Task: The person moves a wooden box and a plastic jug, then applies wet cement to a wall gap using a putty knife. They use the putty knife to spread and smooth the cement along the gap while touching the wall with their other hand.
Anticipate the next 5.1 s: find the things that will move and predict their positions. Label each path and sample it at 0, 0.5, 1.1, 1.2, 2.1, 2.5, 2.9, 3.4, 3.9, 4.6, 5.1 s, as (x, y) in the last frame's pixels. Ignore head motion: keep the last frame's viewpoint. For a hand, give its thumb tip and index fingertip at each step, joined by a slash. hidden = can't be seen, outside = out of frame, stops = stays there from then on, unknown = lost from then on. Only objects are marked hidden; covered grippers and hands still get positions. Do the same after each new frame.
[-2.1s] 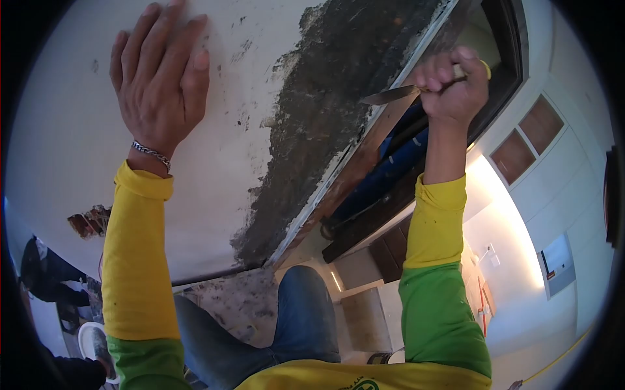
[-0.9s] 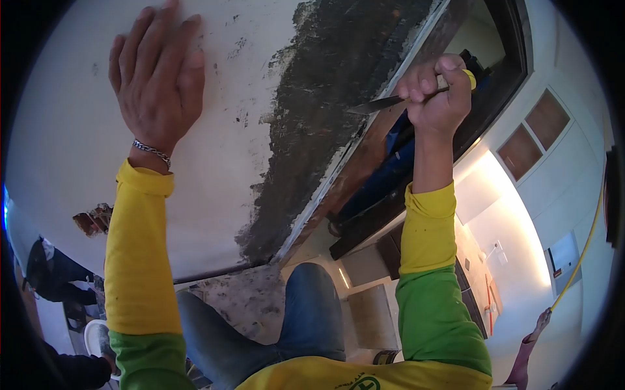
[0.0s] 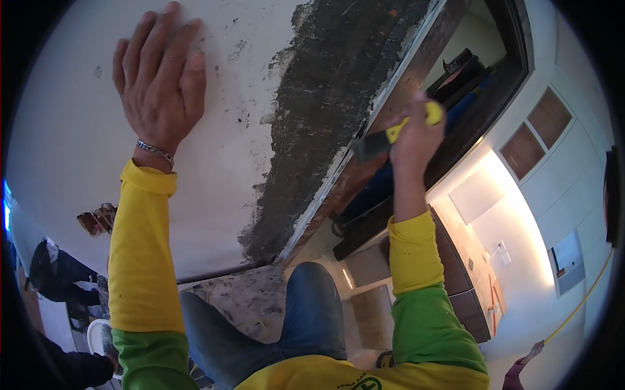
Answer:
putty knife with yellow handle: (393, 135) (410, 150) (368, 164) (367, 162) (366, 163) (367, 162) (367, 163) (366, 163) (350, 185) (348, 192) (340, 182)
left hand: (196, 50)/(199, 21) (198, 51)/(198, 23) (355, 160)/(346, 149) (355, 156)/(345, 149) (364, 125)/(365, 118) (354, 147)/(354, 144) (357, 143)/(353, 143) (303, 225)/(304, 223) (303, 303)/(301, 299) (260, 272)/(255, 264) (244, 120)/(228, 88)
right hand: (423, 91)/(420, 99) (441, 111)/(434, 118) (350, 159)/(358, 161) (350, 160)/(359, 160) (352, 160)/(363, 158) (353, 161)/(363, 157) (353, 162)/(363, 158) (348, 160)/(359, 160) (346, 159)/(358, 159) (360, 160)/(359, 166) (363, 167)/(353, 168)

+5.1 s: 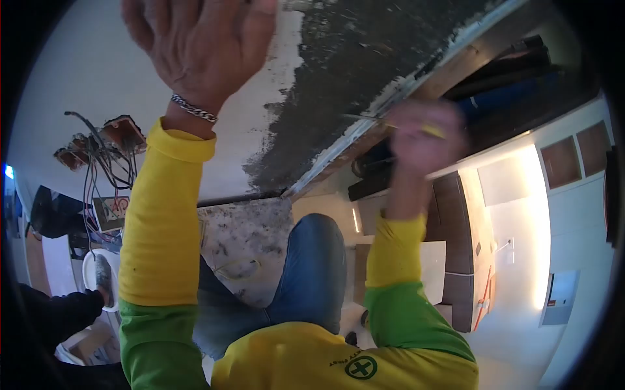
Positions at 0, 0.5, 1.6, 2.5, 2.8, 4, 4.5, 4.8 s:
putty knife with yellow handle: (391, 124) (380, 145) (402, 146) (366, 152) (355, 171) (432, 134) (393, 131) (401, 131)
right hand: (426, 112)/(413, 109) (420, 140)/(404, 141) (426, 139)/(412, 145) (370, 142)/(366, 147) (354, 160)/(351, 161) (464, 131)/(447, 132) (430, 117)/(413, 118) (444, 142)/(432, 148)

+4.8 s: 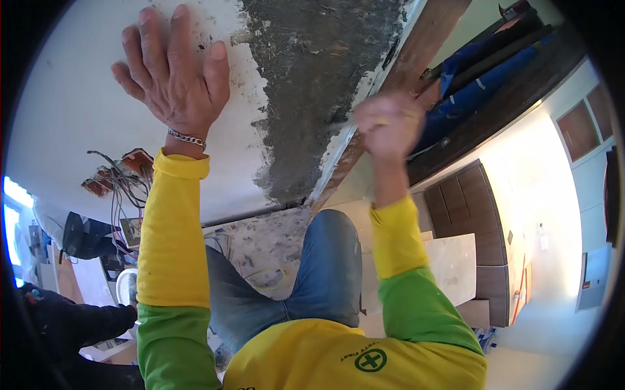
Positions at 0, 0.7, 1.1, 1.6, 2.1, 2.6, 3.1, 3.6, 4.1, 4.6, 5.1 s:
putty knife with yellow handle: (359, 122) (362, 187) (350, 200) (337, 192) (328, 184) (331, 171) (336, 181) (334, 151) (345, 121) (348, 155) (351, 160)
left hand: (223, 46)/(189, 8) (226, 44)/(191, 9) (234, 42)/(196, 4) (244, 46)/(196, 3) (240, 43)/(197, 5) (240, 44)/(193, 5) (235, 41)/(191, 3) (235, 43)/(192, 4) (229, 42)/(189, 4) (227, 44)/(188, 6) (224, 44)/(185, 7)
right hand: (406, 122)/(397, 131) (405, 164)/(377, 170) (376, 203)/(370, 205) (339, 206)/(338, 201) (328, 187)/(320, 190) (335, 178)/(327, 184) (339, 180)/(330, 185) (342, 167)/(333, 172) (349, 142)/(337, 151) (356, 163)/(341, 170) (359, 159)/(344, 170)

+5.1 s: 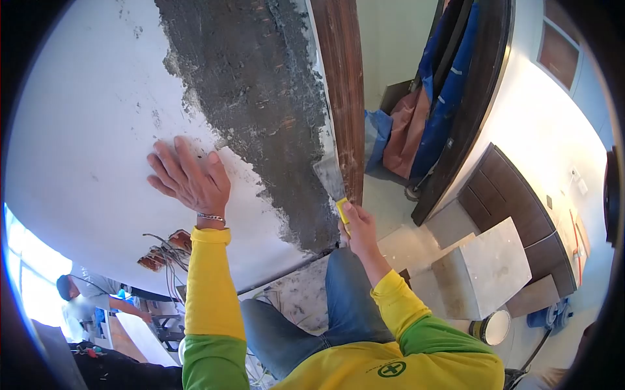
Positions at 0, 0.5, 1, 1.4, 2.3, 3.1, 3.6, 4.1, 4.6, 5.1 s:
putty knife with yellow handle: (340, 199) (332, 169) (333, 179) (335, 184) (323, 149) (368, 227) (341, 209) (344, 218) stops
right hand: (344, 196)/(338, 208) (341, 175)/(334, 187) (340, 179)/(332, 191) (341, 180)/(333, 193) (332, 163)/(325, 177) (375, 234)/(373, 233) (347, 210)/(347, 205) (347, 219)/(349, 213) stops

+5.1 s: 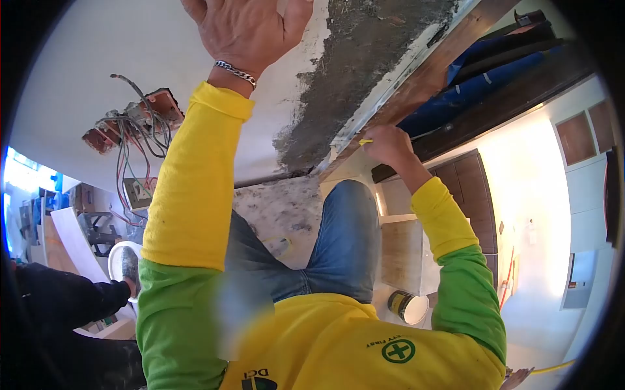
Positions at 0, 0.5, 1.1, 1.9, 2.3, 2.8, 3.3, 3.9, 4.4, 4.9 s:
putty knife with yellow handle: (363, 141) (348, 150) (332, 165) (346, 163) (352, 163) (343, 165) (341, 167) (339, 170) (332, 175) (333, 176)
right hand: (364, 148)/(365, 142) (351, 157)/(350, 149) (337, 168)/(336, 162) (344, 166)/(347, 161) (353, 168)/(355, 163) (342, 170)/(344, 164) (340, 170)/(343, 167) (342, 177)/(344, 173) (336, 174)/(337, 172) (335, 178)/(337, 175)

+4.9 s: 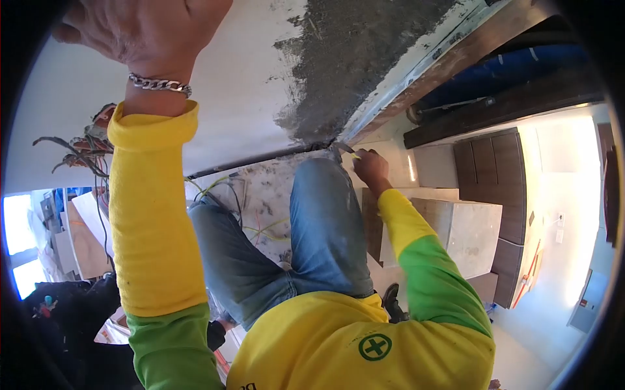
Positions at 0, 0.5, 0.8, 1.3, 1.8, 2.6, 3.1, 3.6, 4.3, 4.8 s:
putty knife with yellow handle: (354, 154) (354, 150) (342, 153) (424, 119) (469, 52) (520, 24) (507, 65) (447, 182) (380, 188) hidden
right hand: (356, 157)/(359, 153) (358, 156)/(359, 152) (346, 156)/(348, 150) (411, 157)/(426, 124) (456, 82)/(469, 62) (520, 44)/(520, 27) (499, 106)/(511, 72) (445, 210)/(456, 191) (390, 204)/(398, 198) (201, 3)/(149, 10)

